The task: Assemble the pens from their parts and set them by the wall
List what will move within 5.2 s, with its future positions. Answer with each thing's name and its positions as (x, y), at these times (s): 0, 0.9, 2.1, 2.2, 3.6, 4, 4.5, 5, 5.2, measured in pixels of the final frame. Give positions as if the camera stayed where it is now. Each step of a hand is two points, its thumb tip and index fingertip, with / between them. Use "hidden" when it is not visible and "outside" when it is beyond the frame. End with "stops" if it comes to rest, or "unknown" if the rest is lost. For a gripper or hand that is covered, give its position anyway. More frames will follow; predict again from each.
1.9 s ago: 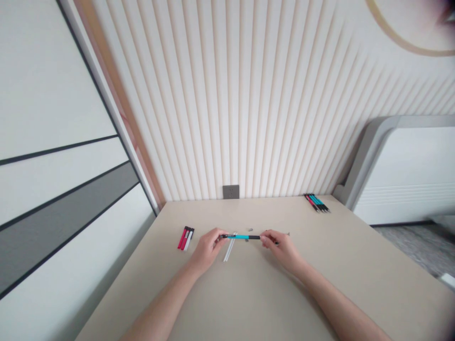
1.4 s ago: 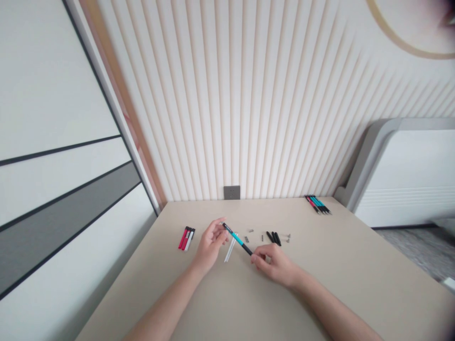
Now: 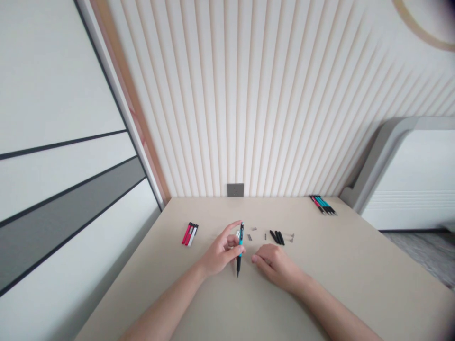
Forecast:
turquoise and black pen: (240, 249) (241, 237) (339, 203) (335, 201) (329, 204) stops
white pen barrel with black clip: (193, 236) (193, 236) (193, 236) (193, 236) (193, 236) (195, 228) (203, 228) (210, 228) (212, 224)
left hand: (244, 248)/(242, 224) (240, 237)/(228, 213) (235, 239)/(241, 240) (235, 238)/(239, 240) (187, 218)/(188, 218) (197, 227)/(198, 222) (204, 228)/(206, 230) (210, 229)/(214, 224) (212, 226)/(216, 221)
right hand: (254, 257)/(263, 270) (253, 264)/(255, 270) (349, 213)/(348, 217) (344, 212)/(343, 214) (343, 217)/(342, 216) (343, 210)/(339, 207) (259, 230)/(252, 228) (242, 244)/(234, 236) (228, 247)/(221, 238)

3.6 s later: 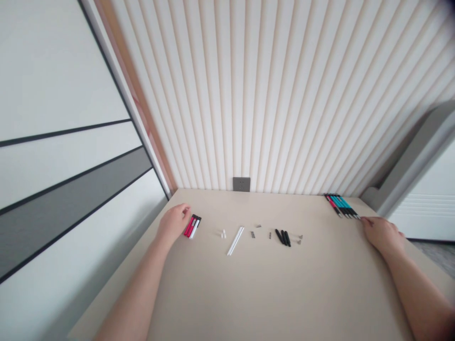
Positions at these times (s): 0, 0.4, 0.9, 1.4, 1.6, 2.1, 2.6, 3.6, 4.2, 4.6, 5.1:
white pen barrel with black clip: (196, 227) (197, 221) (205, 221) (212, 222) (213, 218) (213, 218) (214, 219) (213, 220) (229, 223) (233, 228) (239, 226)
small white plastic part: (224, 233) (224, 233) (224, 233) (224, 233) (224, 233) (224, 233) (223, 234) (229, 246) (240, 234) (246, 230) (252, 225)
left hand: (190, 210)/(191, 210) (200, 219)/(202, 214) (207, 221)/(209, 223) (213, 222)/(217, 218) (214, 220)/(219, 215) (215, 220)/(221, 215) (216, 221)/(221, 217) (214, 211)/(212, 205) (223, 217)/(221, 221) (227, 222)/(225, 224) (234, 230)/(232, 227)
right hand: (363, 220)/(361, 219) (363, 213)/(358, 209) (263, 228)/(256, 225) (243, 241)/(236, 232) (229, 243)/(222, 234) (230, 243)/(225, 237) (228, 246)/(223, 240) (232, 249)/(228, 251) (242, 236)/(240, 238) (246, 233)/(245, 232) (254, 228)/(252, 228)

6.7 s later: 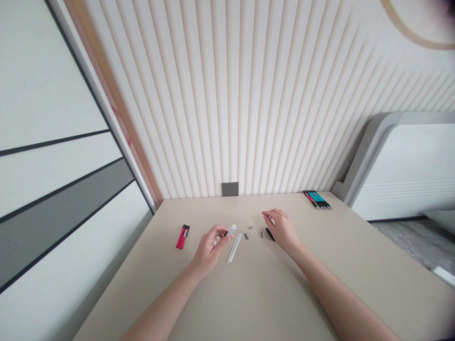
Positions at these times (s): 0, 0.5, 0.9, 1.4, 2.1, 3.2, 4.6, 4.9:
white pen barrel with black clip: (229, 233) (231, 242) (235, 231) (230, 228) (231, 230) (231, 230) (234, 238) (234, 236)
white ink refill: (236, 248) (236, 248) (236, 248) (236, 248) (230, 263) (251, 228) (250, 238) (248, 237)
right hand: (265, 216)/(261, 215) (258, 223)/(253, 223) (259, 223)/(255, 224) (246, 243)/(242, 244) (234, 260)/(231, 263) (264, 230)/(255, 228) (258, 239)/(255, 242) (255, 238)/(252, 238)

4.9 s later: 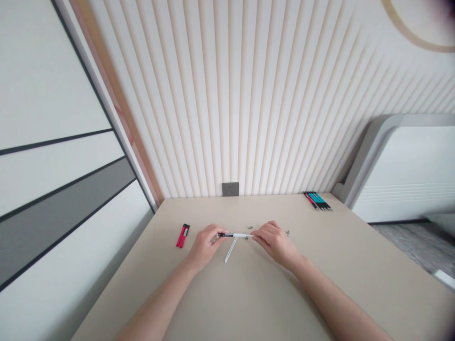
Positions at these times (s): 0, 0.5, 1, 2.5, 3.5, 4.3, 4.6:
white pen barrel with black clip: (233, 235) (226, 224) (224, 221) (227, 225) (227, 225) (228, 226) (230, 229)
white ink refill: (247, 236) (242, 221) (239, 217) (244, 224) (244, 223) (245, 226) (247, 229)
small metal spring: (261, 235) (261, 235) (261, 235) (260, 221) (259, 222) (257, 225) (257, 227)
left hand: (226, 237)/(227, 236) (219, 227)/(220, 226) (217, 225)/(217, 223) (221, 229)/(221, 227) (220, 228)/(221, 226) (221, 229)/(222, 228) (223, 232)/(225, 231)
right hand: (255, 238)/(251, 237) (271, 220)/(263, 213) (269, 228)/(266, 228) (264, 221)/(262, 220) (262, 225)/(258, 217) (260, 227)/(257, 223) (263, 228)/(254, 222)

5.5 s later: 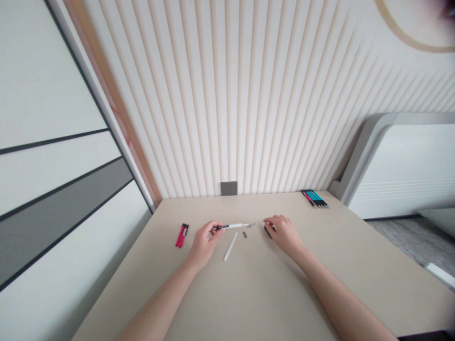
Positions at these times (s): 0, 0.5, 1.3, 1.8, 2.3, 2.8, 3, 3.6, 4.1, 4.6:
black pen grip: (268, 232) (268, 231) (264, 217) (264, 217) (249, 227) (250, 229) (250, 229) (250, 229) (251, 231) (250, 235)
right hand: (267, 224)/(263, 224) (267, 230)/(264, 231) (270, 213)/(267, 213) (270, 213)/(267, 214) (257, 228)/(255, 225) (256, 227)/(255, 234) (257, 226)/(254, 235) (254, 234)/(252, 227) (254, 234)/(251, 228) (253, 237)/(254, 247)

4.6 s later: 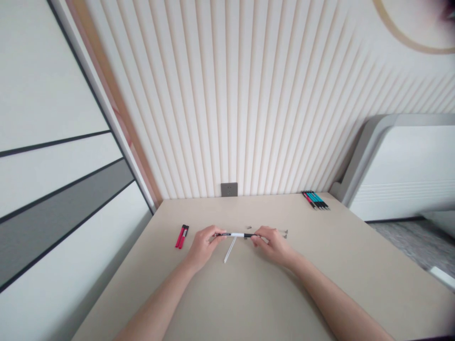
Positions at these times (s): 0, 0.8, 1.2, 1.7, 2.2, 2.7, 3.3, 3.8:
black pen grip: (250, 236) (245, 228) (244, 228) (244, 226) (244, 225) (247, 230) stops
silver pen tip: (249, 227) (255, 223) (258, 221) (255, 224) (253, 224) (255, 230) stops
right hand: (253, 238)/(254, 248) (253, 230)/(250, 232) (262, 221)/(256, 221) (259, 222)/(255, 221) (258, 224)/(254, 222) (257, 224)/(255, 239) (256, 228)/(254, 238) (255, 230)/(252, 233)

